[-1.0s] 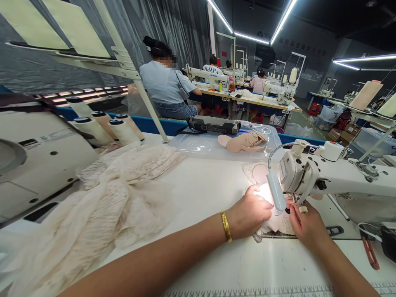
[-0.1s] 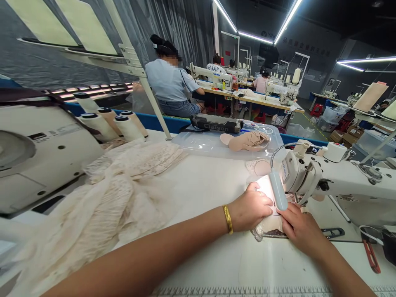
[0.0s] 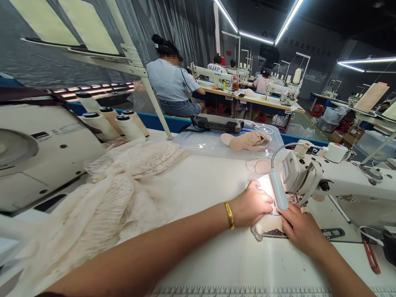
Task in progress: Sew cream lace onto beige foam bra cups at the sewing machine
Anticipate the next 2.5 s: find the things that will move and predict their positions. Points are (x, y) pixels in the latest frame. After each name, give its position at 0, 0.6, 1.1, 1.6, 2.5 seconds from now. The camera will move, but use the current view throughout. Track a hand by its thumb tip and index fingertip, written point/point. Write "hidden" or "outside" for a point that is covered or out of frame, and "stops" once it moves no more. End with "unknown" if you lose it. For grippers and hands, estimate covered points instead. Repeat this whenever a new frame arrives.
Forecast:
cream lace piece with bra cup: (269, 216) (248, 187) (249, 198) (247, 200) outside
left hand: (264, 210)/(267, 216) (230, 193)/(229, 198) (261, 222)/(263, 225) (272, 216)/(272, 214) outside
right hand: (286, 218)/(279, 220) (285, 218)/(279, 218) (286, 215)/(281, 218) (287, 216)/(280, 217) outside

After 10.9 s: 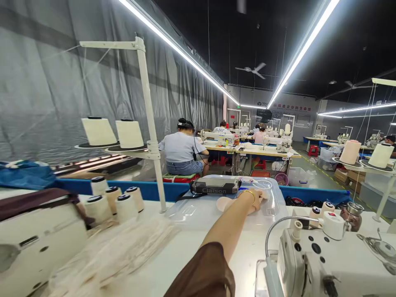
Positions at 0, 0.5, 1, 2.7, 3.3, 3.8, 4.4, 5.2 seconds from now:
stack of beige foam bra cups: (252, 203) (248, 202) (243, 290) outside outside stops
left hand: (262, 208)/(263, 193) (259, 202)/(257, 198) outside/(241, 291) outside outside unknown

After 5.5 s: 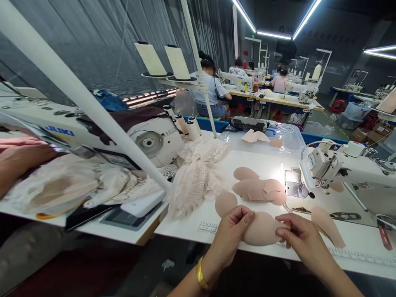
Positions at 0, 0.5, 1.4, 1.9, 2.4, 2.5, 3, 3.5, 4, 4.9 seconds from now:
beige foam bra cup: (261, 229) (220, 206) (229, 204) hidden hidden hidden hidden hidden hidden hidden
beige foam bra cup: hidden hidden hidden (260, 194) (262, 198) (263, 200) (263, 205) (314, 220) (320, 215) hidden
left hand: (254, 211)/(249, 221) (208, 202)/(203, 203) (228, 198)/(227, 191) (249, 204)/(247, 190) (246, 204)/(249, 197) (246, 206)/(250, 200) (244, 206)/(249, 211) (215, 204)/(209, 193) (245, 196)/(250, 183) (222, 198)/(222, 185)
right hand: (279, 228)/(276, 219) (327, 223)/(325, 218) (243, 231)/(226, 233) (276, 199)/(268, 186) (277, 203)/(270, 185) (278, 204)/(270, 186) (282, 205)/(280, 208) (328, 230)/(328, 218) (269, 192)/(265, 188) (247, 169)/(244, 166)

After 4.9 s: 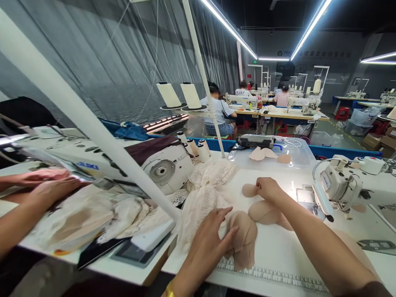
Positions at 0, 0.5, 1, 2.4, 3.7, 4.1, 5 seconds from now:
stack of beige foam bra cups: (267, 213) (279, 212) stops
beige foam bra cup: (250, 191) (338, 249) (341, 246) hidden hidden hidden hidden
beige foam bra cup: hidden hidden (273, 212) (287, 232) hidden hidden hidden
left hand: (233, 225)/(233, 208) (261, 217)/(269, 202) (263, 221)/(273, 205) (263, 220)/(262, 235) (262, 204)/(265, 209) (265, 202)/(264, 210) (262, 218)/(262, 220)
right hand: (258, 188)/(255, 185) (352, 259)/(343, 246) (286, 208)/(286, 210) (317, 235)/(315, 242) (296, 206)/(289, 207) (295, 208)/(290, 211) (296, 209)/(293, 213)

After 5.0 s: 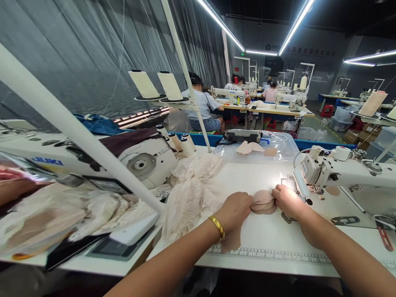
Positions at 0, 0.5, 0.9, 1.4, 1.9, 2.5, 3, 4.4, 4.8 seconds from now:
stack of beige foam bra cups: (264, 202) (266, 201) (266, 203) (257, 194) (228, 212) stops
small bunch of beige foam bra cups: (250, 148) (250, 148) (250, 148) (250, 148) (250, 148) (247, 147) (240, 149) (271, 219) (281, 220)
beige foam bra cup: (270, 152) (270, 152) (270, 152) (270, 152) (270, 152) (264, 150) hidden (310, 225) (320, 221)
left hand: (247, 208)/(247, 210) (245, 197)/(245, 200) (250, 211)/(253, 204) (239, 198)/(245, 192) (225, 188)/(224, 176) (242, 154)/(241, 151) (243, 149)/(242, 147) (266, 220)/(265, 218) (276, 220)/(277, 218)
right hand: (279, 198)/(276, 202) (287, 202)/(284, 205) (327, 224)/(317, 211) (319, 235)/(313, 220) (258, 168)/(258, 163) (254, 150)/(259, 147) unknown

